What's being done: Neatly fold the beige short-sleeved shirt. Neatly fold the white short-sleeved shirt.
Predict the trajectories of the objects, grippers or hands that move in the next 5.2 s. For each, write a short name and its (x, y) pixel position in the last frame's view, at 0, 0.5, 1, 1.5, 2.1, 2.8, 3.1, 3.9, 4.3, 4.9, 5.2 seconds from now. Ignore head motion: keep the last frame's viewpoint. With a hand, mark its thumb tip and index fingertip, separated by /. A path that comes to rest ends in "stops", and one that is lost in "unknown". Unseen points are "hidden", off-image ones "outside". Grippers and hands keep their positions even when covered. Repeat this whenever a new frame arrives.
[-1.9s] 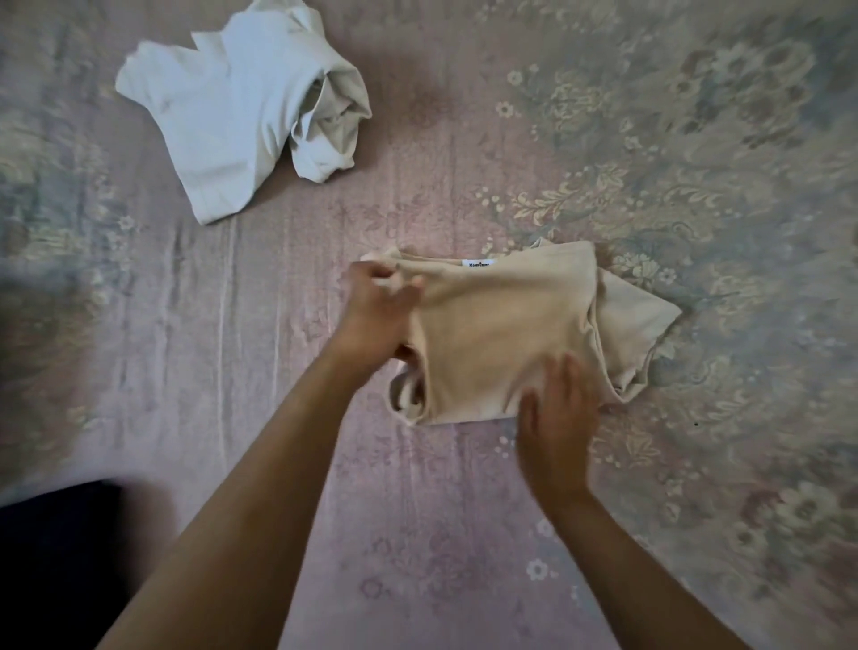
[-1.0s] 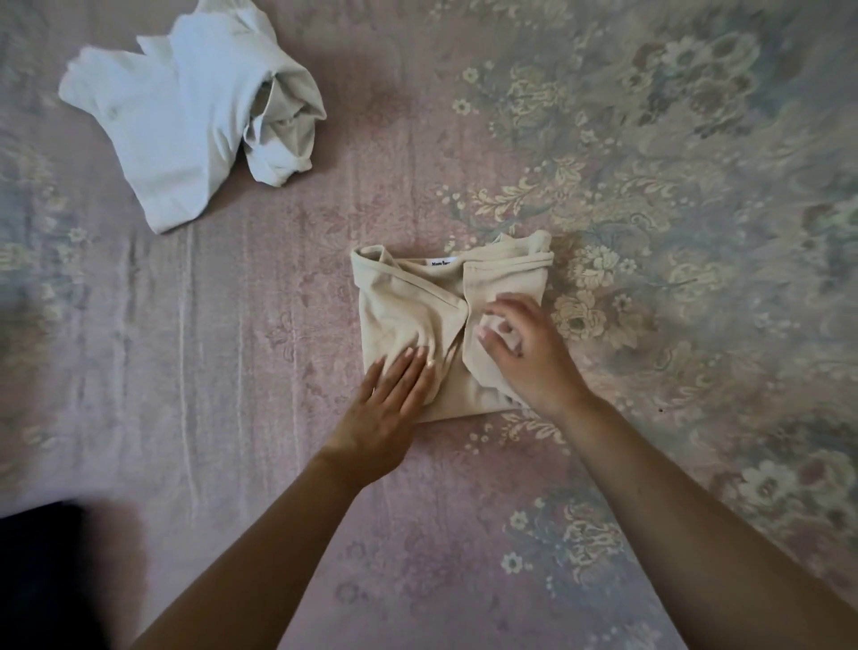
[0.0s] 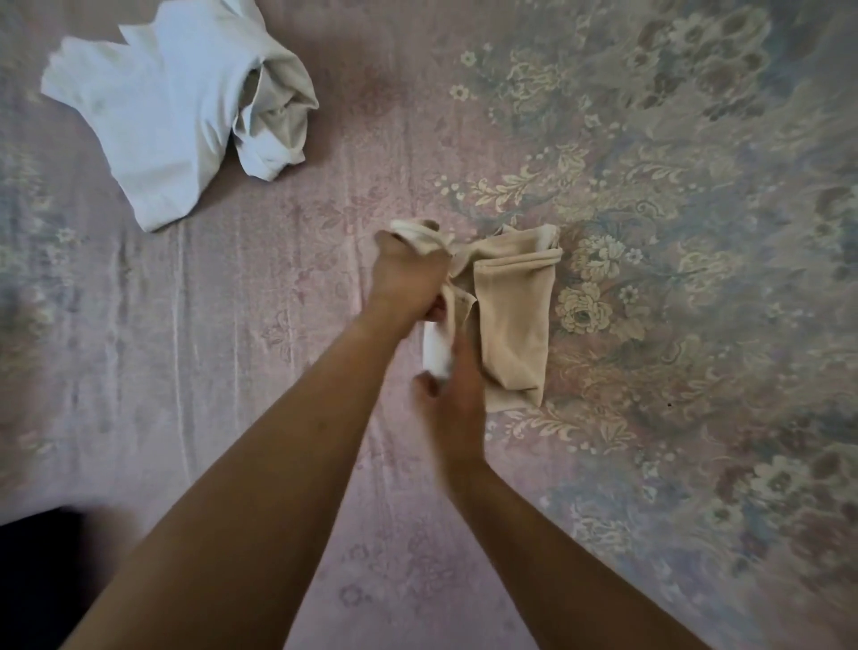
beige short-sleeved shirt: (483, 319) (503, 327) (502, 316) (509, 325) (529, 265) outside outside outside outside outside outside
left hand: (452, 249)/(431, 230) (524, 320)/(536, 274) (474, 251)/(470, 208) (479, 287)/(564, 254) (414, 288)/(398, 215) unknown
right hand: (430, 370)/(448, 331) (548, 347)/(540, 369) (530, 348)/(527, 353) (539, 339)/(539, 327) (737, 200)/(660, 147) unknown

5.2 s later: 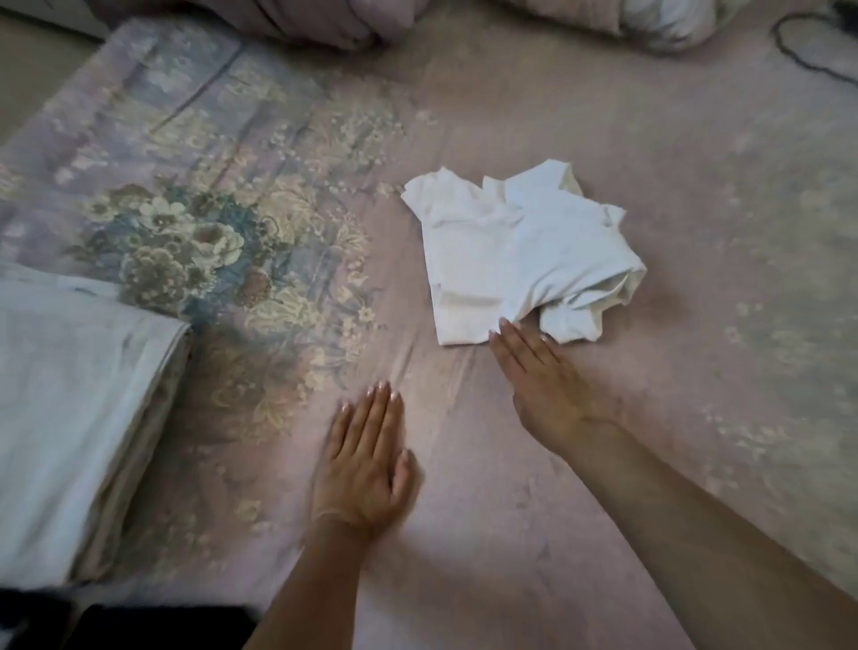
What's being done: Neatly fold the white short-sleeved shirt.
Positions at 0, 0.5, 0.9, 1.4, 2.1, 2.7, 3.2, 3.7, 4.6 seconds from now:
white V-neck short-sleeved shirt: (523, 252) (520, 246) (493, 338) (454, 484) (514, 518) (496, 515) hidden hidden hidden
left hand: (405, 450)/(392, 396) (405, 437)/(392, 382) (393, 452)/(380, 402) outside (453, 598)/(423, 504) (449, 579)/(426, 496) unknown
right hand: (519, 364)/(496, 307) (491, 342)/(490, 311) (473, 514)/(472, 516) (517, 618)/(513, 604) (649, 623)/(633, 595) (651, 553)/(659, 572) unknown

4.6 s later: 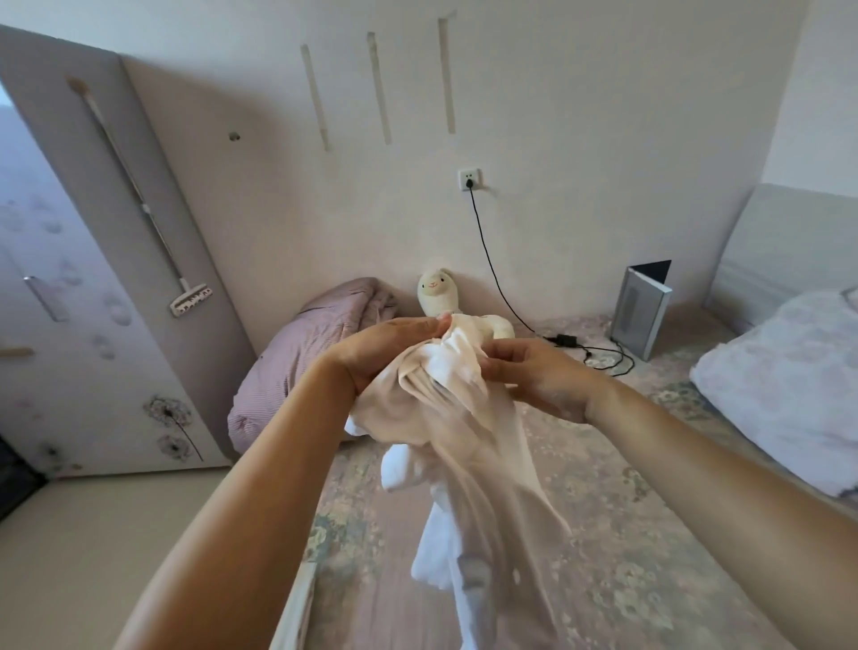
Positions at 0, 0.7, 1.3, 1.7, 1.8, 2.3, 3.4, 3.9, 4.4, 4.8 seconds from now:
white V-neck short-sleeved shirt: (469, 462) (431, 445) (443, 440) (462, 454) (445, 447) (414, 448) (476, 412) (498, 378) (533, 371) (532, 360)
left hand: (452, 320)/(455, 334) (423, 284)/(441, 317) (393, 267)/(366, 312) (447, 300)/(417, 320) (424, 254)/(403, 277) (421, 205)/(400, 224) (319, 212)/(310, 246) (308, 169)/(285, 206) (348, 204)/(336, 195) (338, 152)/(346, 168)
right hand: (464, 366)/(461, 370) (439, 356)/(465, 309) (460, 247)/(464, 262) (421, 270)/(433, 268) (466, 321)/(463, 299) (469, 429)/(469, 405) (632, 229)/(616, 245) (675, 132)/(661, 159) (681, 105)/(681, 114) (707, 92)/(694, 125)

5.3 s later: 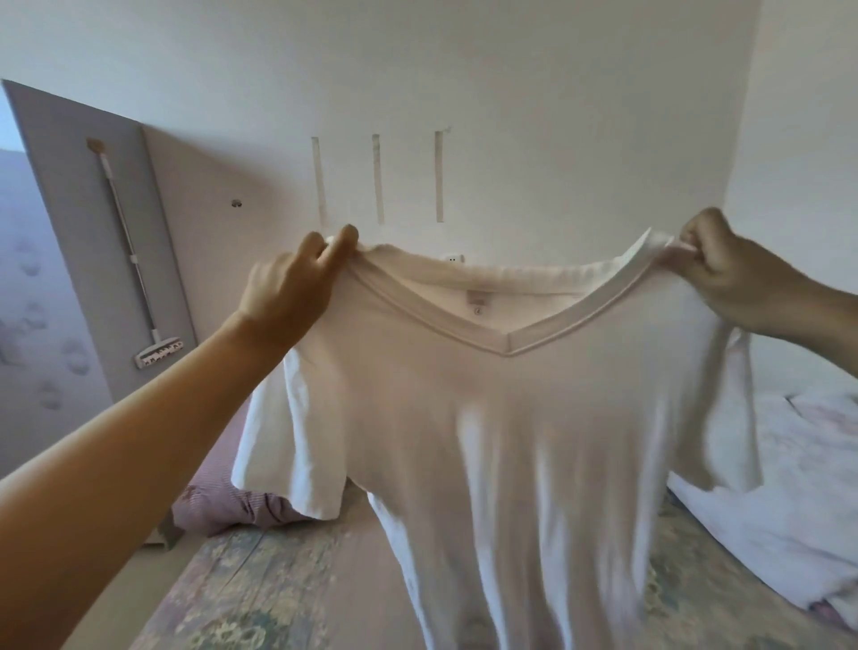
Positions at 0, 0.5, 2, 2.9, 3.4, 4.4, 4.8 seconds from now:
white V-neck short-sleeved shirt: (509, 449) (502, 482) (481, 428) (551, 414) (542, 474) (586, 525) (599, 618)
left hand: (321, 257)/(339, 239) (365, 274)/(357, 269) (312, 216)/(330, 228) (411, 250)/(398, 261) (406, 314)/(399, 320) (441, 374)/(428, 396) (492, 484)/(465, 515)
right hand: (651, 251)/(678, 256) (642, 359)/(634, 365) (636, 267)/(642, 264) (632, 262)/(644, 265) (622, 310)/(636, 323) (645, 353)/(667, 374) unknown

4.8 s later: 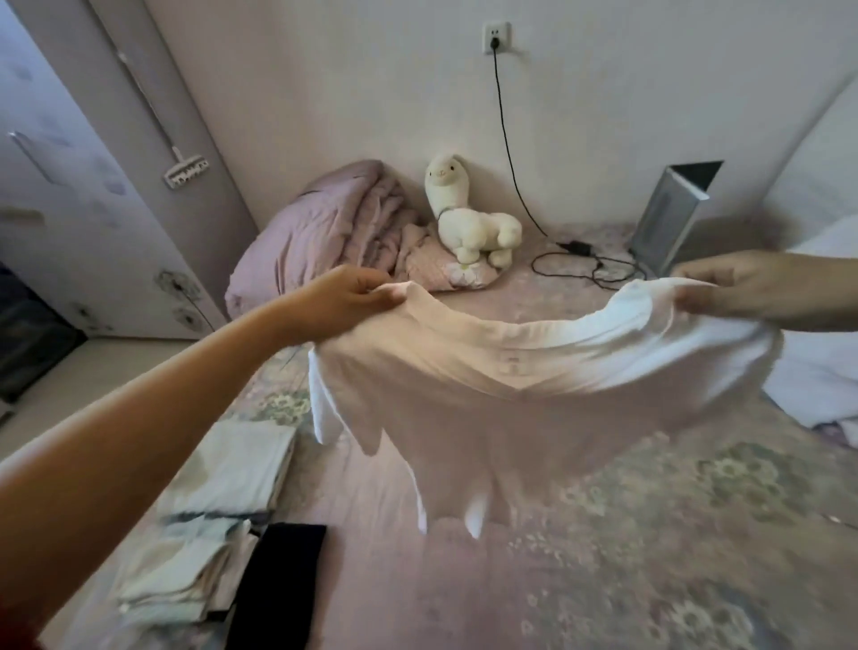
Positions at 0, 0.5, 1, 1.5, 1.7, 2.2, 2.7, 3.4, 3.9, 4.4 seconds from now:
white V-neck short-sleeved shirt: (516, 415) (494, 461) (483, 466) (473, 463) (479, 466) (475, 472) (477, 479) (476, 493) (478, 498) (479, 490)
left hand: (417, 287)/(400, 320) (409, 362)/(397, 367) (423, 379)/(420, 380) (434, 420)/(422, 403) (458, 526)/(456, 506) (433, 577)/(437, 561) (405, 583)/(410, 573) (394, 612)/(399, 607) (388, 616)/(402, 603) (475, 510)/(472, 489)

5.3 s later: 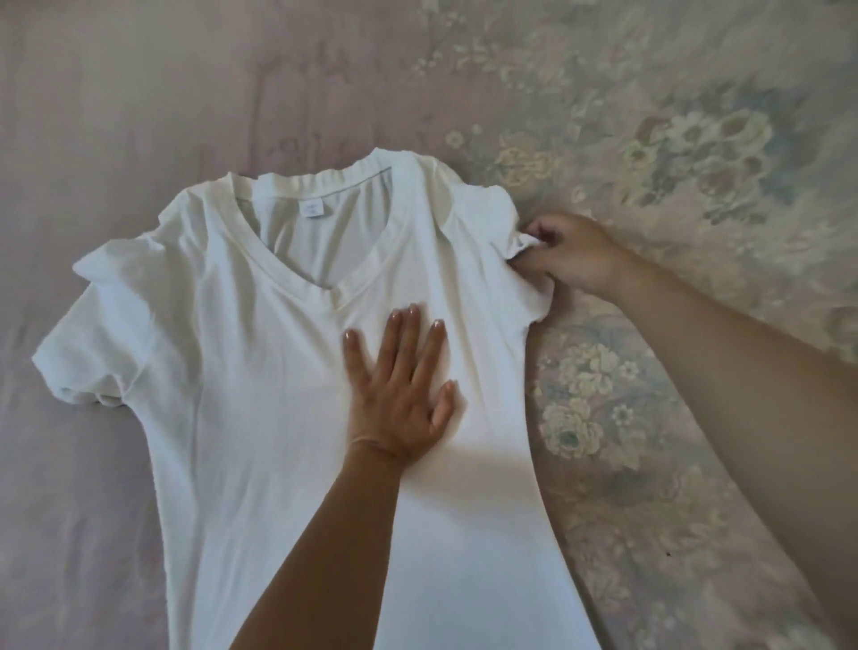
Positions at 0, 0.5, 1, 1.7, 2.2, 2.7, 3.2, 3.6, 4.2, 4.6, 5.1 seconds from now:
white V-neck short-sleeved shirt: (342, 436) (345, 414) (346, 413) (340, 407) (340, 411) (336, 409) (342, 410) (337, 431) (354, 468) (340, 476) (330, 461)
left hand: (442, 379)/(429, 323) (440, 376)/(427, 320) (440, 376)/(427, 319) (441, 384)/(423, 328) (441, 376)/(424, 314) (445, 380)/(424, 333) (441, 373)/(428, 321) (445, 374)/(432, 321) (387, 242)/(380, 243) (328, 268)/(326, 235) (440, 504)/(448, 451)
right hand: (513, 259)/(521, 254) (578, 257)/(588, 290) (592, 245)/(606, 266) (393, 295)/(384, 259) (429, 302)/(450, 278) (400, 301)/(409, 260) (432, 257)/(446, 206) (539, 533)/(555, 505) outside outside outside/(503, 611)

